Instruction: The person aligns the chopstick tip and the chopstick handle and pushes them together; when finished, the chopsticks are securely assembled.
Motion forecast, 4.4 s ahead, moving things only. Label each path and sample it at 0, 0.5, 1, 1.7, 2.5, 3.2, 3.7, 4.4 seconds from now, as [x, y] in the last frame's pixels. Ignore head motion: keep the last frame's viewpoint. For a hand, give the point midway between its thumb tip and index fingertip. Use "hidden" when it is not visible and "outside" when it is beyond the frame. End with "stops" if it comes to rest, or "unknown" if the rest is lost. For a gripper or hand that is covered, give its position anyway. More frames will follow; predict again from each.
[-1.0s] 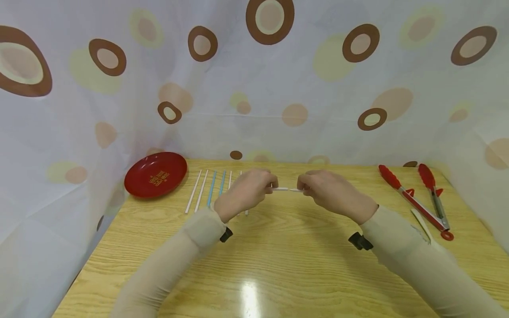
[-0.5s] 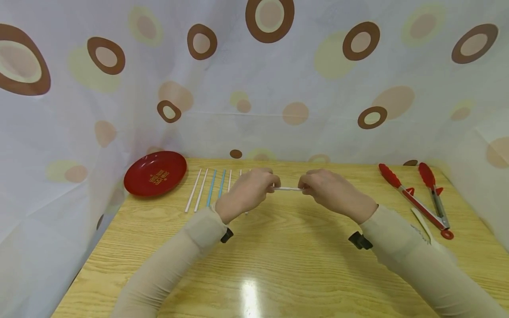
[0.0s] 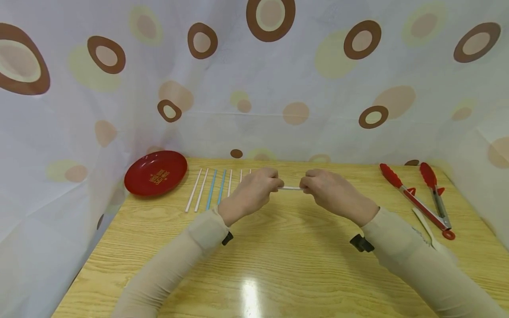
white chopstick: [291, 188] [290, 189] [289, 188] [288, 187] [279, 186] [267, 189] [263, 192] [261, 191]
left hand: [283, 187] [283, 188] [282, 187] [284, 195] [283, 194] [274, 196] [271, 200] [268, 199]
right hand: [308, 191] [308, 190] [307, 190] [302, 181] [285, 176] [273, 184] [271, 189] [270, 189]

